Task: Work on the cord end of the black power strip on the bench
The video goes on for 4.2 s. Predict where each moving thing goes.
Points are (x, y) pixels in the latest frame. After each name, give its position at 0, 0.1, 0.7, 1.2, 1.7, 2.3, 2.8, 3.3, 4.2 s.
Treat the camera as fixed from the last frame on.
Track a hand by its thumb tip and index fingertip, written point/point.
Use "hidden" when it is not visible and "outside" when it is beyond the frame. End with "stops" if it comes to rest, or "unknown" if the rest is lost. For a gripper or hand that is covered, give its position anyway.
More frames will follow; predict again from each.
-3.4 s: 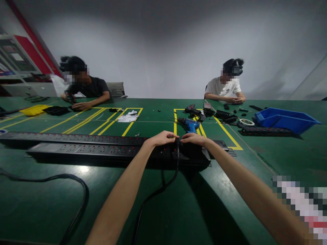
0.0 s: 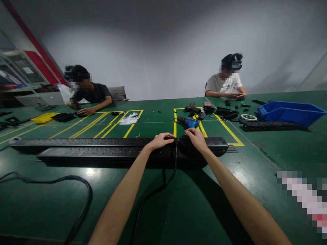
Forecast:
right hand: (187, 131)/(185, 132) (185, 132)/(183, 132) (189, 135)/(184, 134) (199, 133)/(198, 128) (203, 129)/(204, 124) (193, 126)/(193, 127) (177, 146)/(172, 137) (178, 144)/(173, 139) (174, 140)/(172, 138)

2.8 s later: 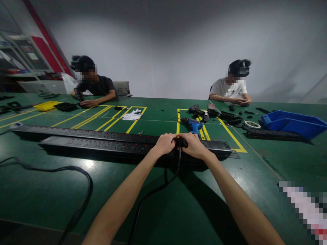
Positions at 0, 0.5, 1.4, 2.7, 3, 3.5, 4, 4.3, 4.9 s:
right hand: (181, 146)/(177, 137) (182, 145)/(178, 139) (180, 140)/(177, 138) (181, 144)/(177, 138) (181, 142)/(178, 138) (181, 139)/(178, 138) (179, 146)/(177, 137) (178, 144)/(177, 138) (180, 140)/(177, 137)

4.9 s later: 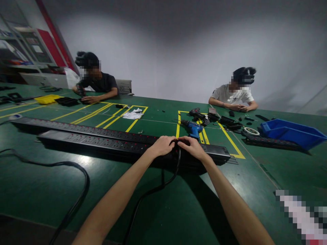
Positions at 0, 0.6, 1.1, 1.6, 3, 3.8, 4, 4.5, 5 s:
black power cord with plug: (179, 144) (179, 143) (179, 143) (179, 143) (180, 143) (181, 142) (183, 141) (203, 159) (203, 161)
right hand: (181, 143)/(177, 140) (179, 145)/(177, 140) (181, 145)/(178, 140) (178, 144)/(181, 142) (180, 146)/(179, 142) (175, 141)/(178, 140) (177, 142)/(180, 138) (206, 162)/(197, 152) (237, 148)/(234, 145)

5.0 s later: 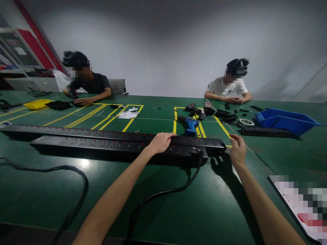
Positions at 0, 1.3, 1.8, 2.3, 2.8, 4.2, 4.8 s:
black power cord with plug: (200, 154) (200, 154) (200, 154) (200, 154) (201, 154) (174, 137) (175, 138)
left hand: (172, 138)/(176, 135) (170, 135)/(167, 136) (167, 135)/(165, 135) (167, 134)/(167, 127) (199, 167)/(216, 159) (179, 138)/(180, 132) (180, 139)/(182, 132)
right hand: (231, 138)/(228, 136) (211, 143)/(210, 141) (209, 143)/(209, 143) (213, 140)/(212, 139) stops

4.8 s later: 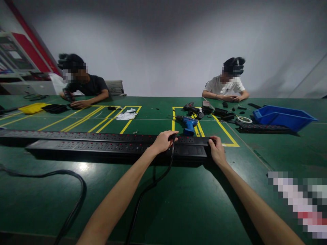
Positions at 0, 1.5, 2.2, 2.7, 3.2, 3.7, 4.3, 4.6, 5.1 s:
left hand: (178, 139)/(179, 132) (175, 140)/(169, 121) (174, 142)/(174, 124) (171, 138)/(170, 131) (169, 137)/(171, 132) (169, 137)/(170, 131) (171, 138)/(171, 130) (172, 139)/(174, 137) (171, 139)/(174, 136)

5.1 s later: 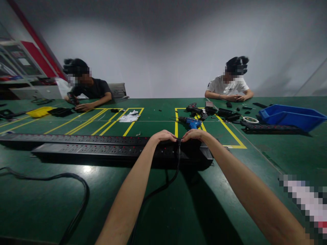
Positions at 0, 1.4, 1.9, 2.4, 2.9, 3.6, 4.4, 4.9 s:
right hand: (181, 141)/(181, 140) (192, 135)/(193, 139) (191, 134)/(193, 139) (190, 136)/(192, 141) (190, 136)/(192, 141) (183, 145)/(179, 138) (180, 144)/(178, 139) (178, 142)/(176, 138)

